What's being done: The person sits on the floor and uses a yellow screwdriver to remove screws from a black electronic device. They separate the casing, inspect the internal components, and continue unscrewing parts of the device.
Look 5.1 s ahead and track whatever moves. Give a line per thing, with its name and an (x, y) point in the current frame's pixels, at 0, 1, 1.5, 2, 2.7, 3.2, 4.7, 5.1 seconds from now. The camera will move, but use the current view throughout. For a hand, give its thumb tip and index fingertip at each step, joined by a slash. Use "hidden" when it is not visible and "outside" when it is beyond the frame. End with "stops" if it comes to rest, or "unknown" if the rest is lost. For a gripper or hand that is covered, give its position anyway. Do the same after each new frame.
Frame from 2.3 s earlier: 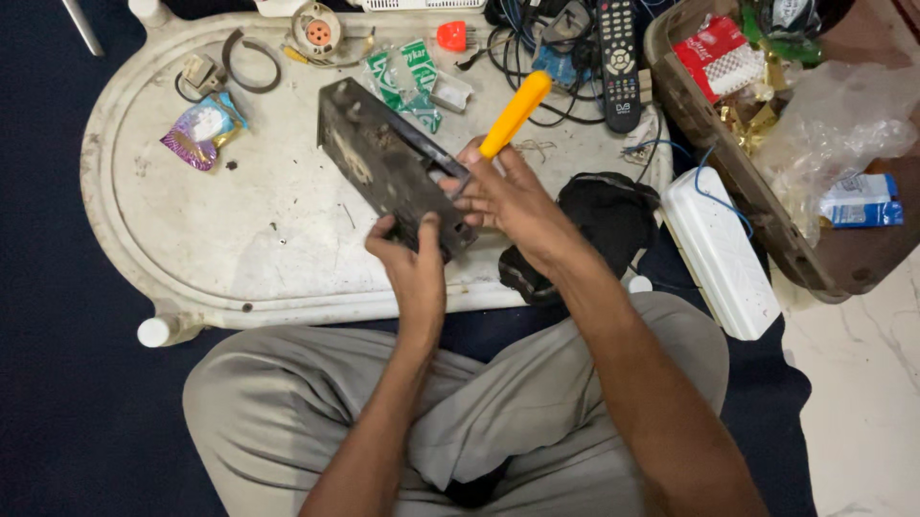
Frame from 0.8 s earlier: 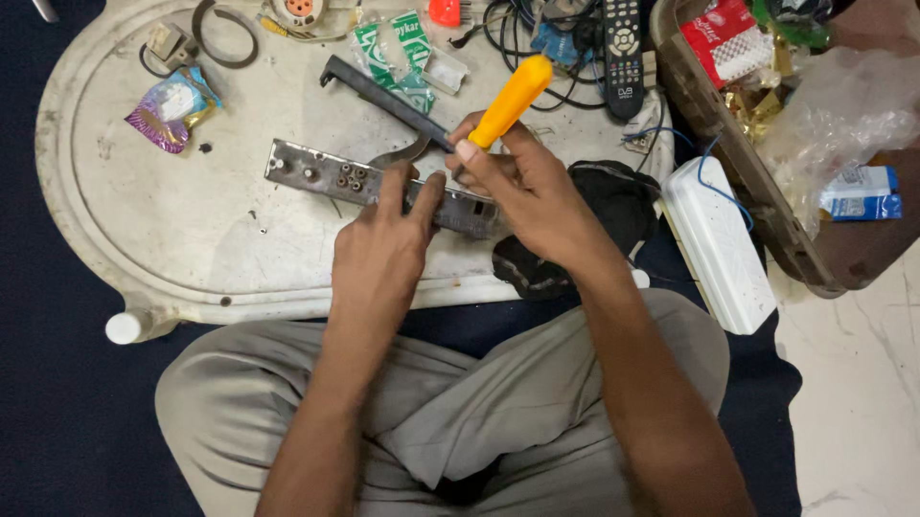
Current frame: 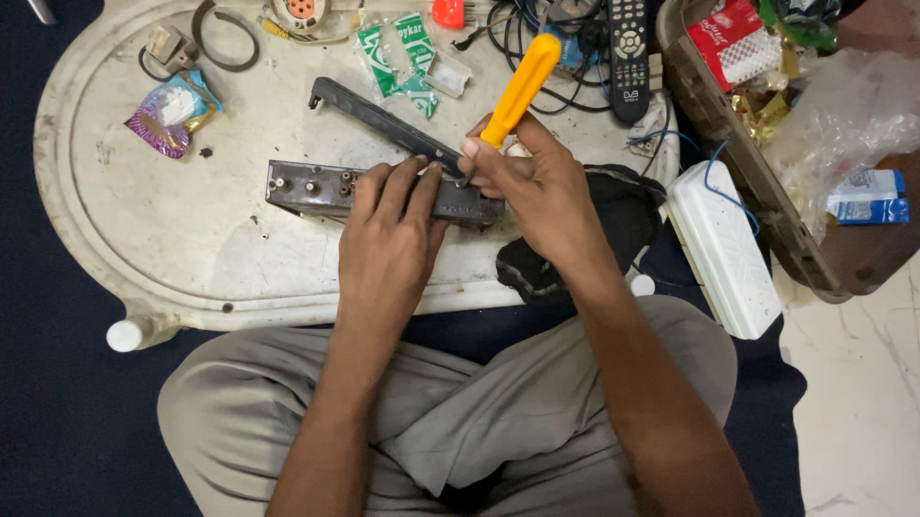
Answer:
yellow screwdriver: (510, 108) (464, 113) (461, 127) (468, 135) (462, 133) (458, 138) (435, 135) (451, 131)
left hand: (444, 227)/(434, 165) (451, 182)/(423, 108) (469, 167)/(465, 125) (471, 177)/(470, 139) (465, 174)/(452, 136) (470, 172)/(452, 135) (467, 168)/(442, 131) (474, 166)/(445, 128)
right hand: (475, 150)/(475, 138) (450, 168)/(472, 140) (456, 177)/(465, 139) (466, 187)/(474, 160) (465, 177)/(467, 148) (463, 186)/(468, 144) (462, 175)/(461, 146) (459, 181)/(460, 133)

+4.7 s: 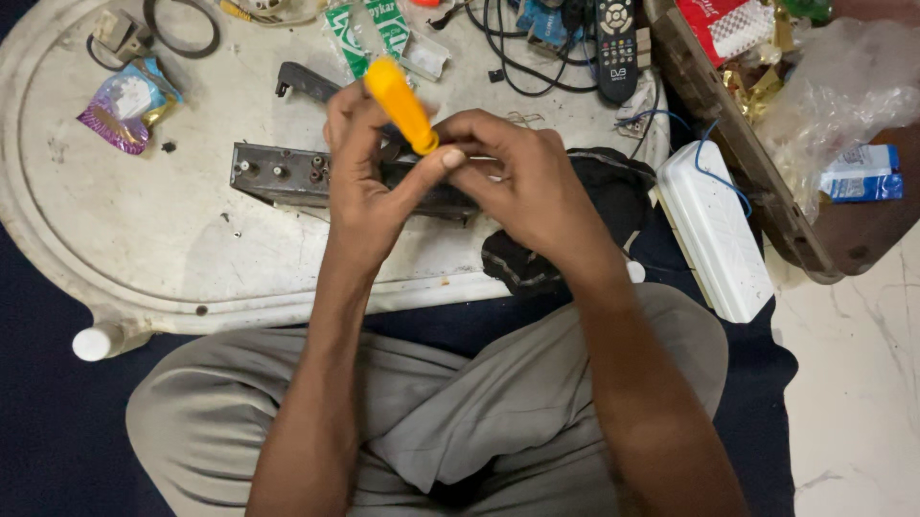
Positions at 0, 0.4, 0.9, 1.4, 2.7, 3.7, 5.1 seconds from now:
yellow screwdriver: (411, 122) (428, 117) (419, 119) (396, 126) (488, 83) (474, 95) (454, 103)
left hand: (446, 157)/(419, 117) (455, 154)/(422, 114) (460, 148)/(429, 119) (451, 144)/(438, 115) (347, 115)/(357, 105) (443, 138)/(447, 95) (461, 142)/(449, 69)
right hand: (442, 165)/(440, 133) (438, 171)/(438, 119) (438, 172)/(434, 123) (433, 173)/(427, 123) (453, 134)/(459, 110) (449, 144)/(471, 70) (448, 151)/(458, 76)

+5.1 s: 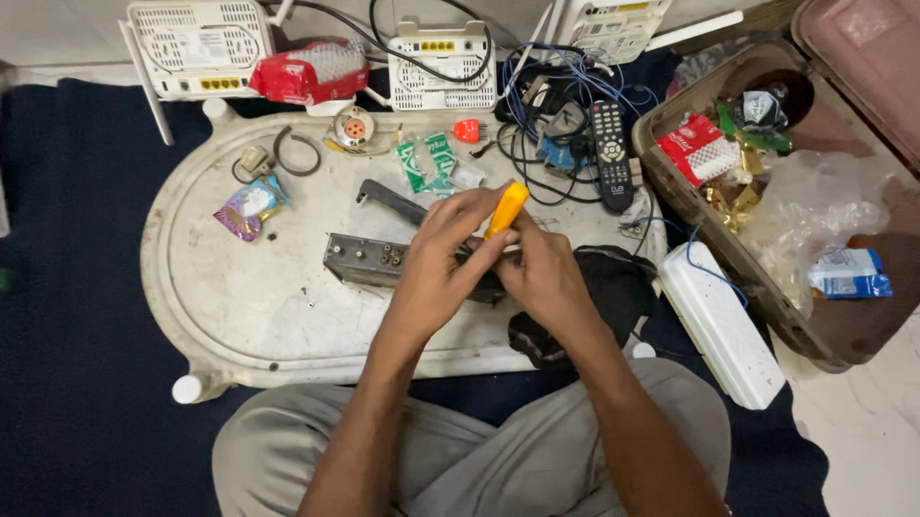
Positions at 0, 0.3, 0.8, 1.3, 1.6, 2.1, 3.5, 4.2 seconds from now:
left hand: (505, 242)/(499, 197) (509, 232)/(495, 196) (513, 239)/(494, 201) (467, 275)/(466, 246) (466, 275)/(464, 246) (467, 273)/(464, 245) (518, 243)/(520, 198) (521, 229)/(512, 189)
right hand: (495, 251)/(505, 201) (494, 253)/(500, 217) (502, 255)/(500, 236) (488, 241)/(486, 227) (485, 243)/(487, 229) (481, 246)/(484, 232) (494, 261)/(494, 249) (490, 254)/(495, 246)

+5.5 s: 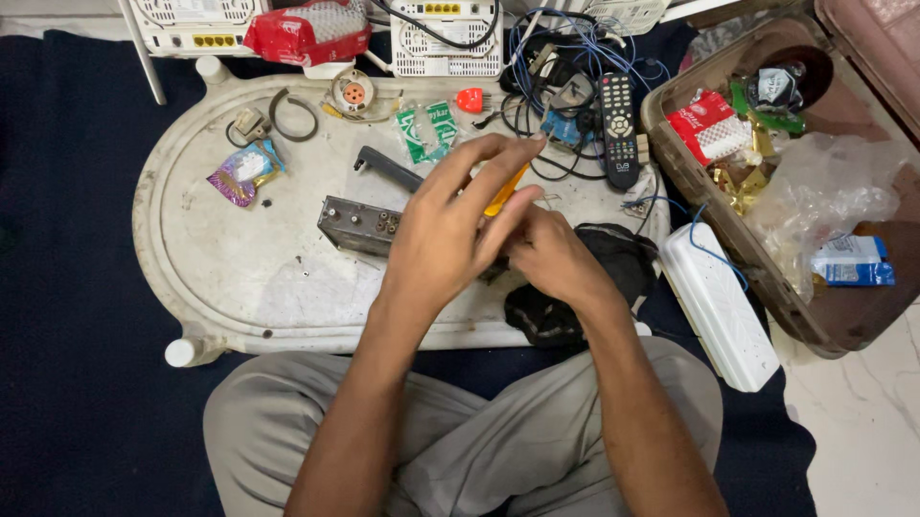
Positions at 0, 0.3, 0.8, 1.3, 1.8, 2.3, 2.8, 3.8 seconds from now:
yellow screwdriver: (500, 195) (493, 189) (493, 189) (494, 193) (488, 179) (469, 184) (476, 191) (466, 198)
left hand: (526, 193)/(530, 145) (523, 183)/(521, 145) (520, 187)/(514, 150) (521, 193)/(509, 154) (496, 181)/(495, 147) (480, 169)/(468, 132) (482, 174)/(473, 149) (499, 197)/(468, 173)
right hand: (499, 229)/(499, 213) (493, 230)/(497, 205) (492, 231)/(495, 210) (493, 234)/(495, 212) (501, 276)/(497, 228) stops

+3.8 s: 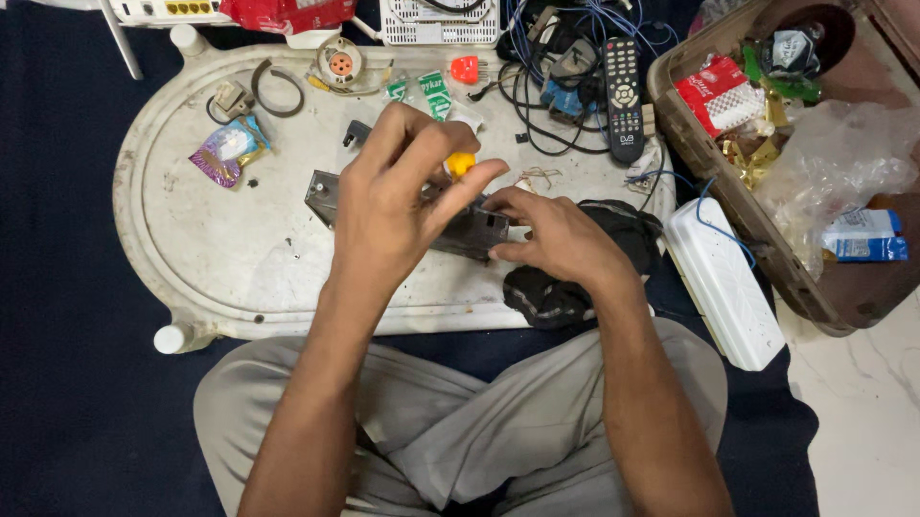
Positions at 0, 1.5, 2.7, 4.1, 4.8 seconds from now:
yellow screwdriver: (459, 172) (423, 263) (409, 284) (381, 311) (441, 284)
small dark screw: hidden hidden (427, 187) hidden (314, 271)
left hand: (496, 171)/(461, 144) (475, 209)/(469, 203) (412, 192)/(420, 179) (328, 257)/(341, 264) (395, 190)/(416, 197)
right hand: (493, 258)/(491, 204) (494, 256)/(491, 202) (470, 244)/(461, 188) (475, 235)/(476, 181) (503, 255)/(502, 204)

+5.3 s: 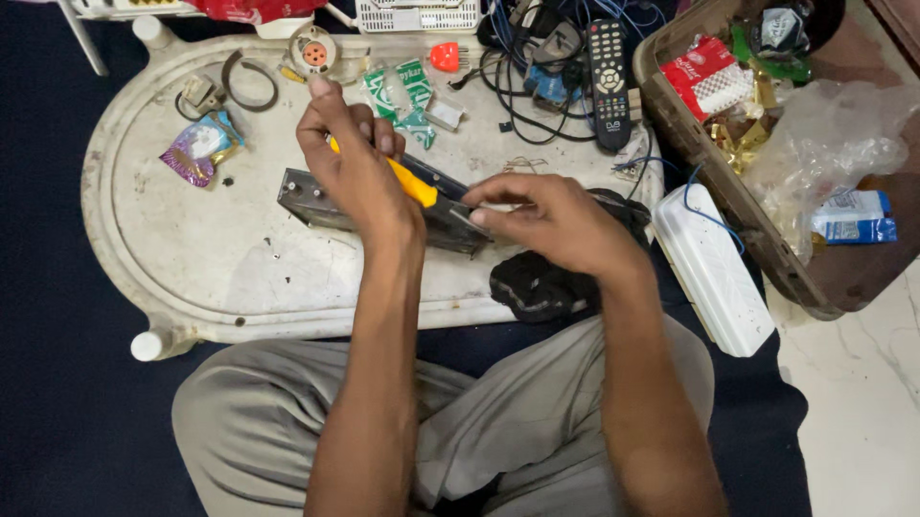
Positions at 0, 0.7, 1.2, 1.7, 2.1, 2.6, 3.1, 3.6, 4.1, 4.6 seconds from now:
yellow screwdriver: (411, 184) (454, 150) (447, 141) (449, 149) (451, 149) (451, 149) (449, 153) stops
left hand: (316, 88)/(338, 103) (474, 186)/(467, 144) (461, 185)/(462, 141) (456, 187)/(457, 136) (458, 187)/(461, 138) (459, 188)/(463, 137) (453, 182)/(463, 153) (459, 191)/(446, 162) (451, 184)/(452, 145) (451, 185)/(460, 139)

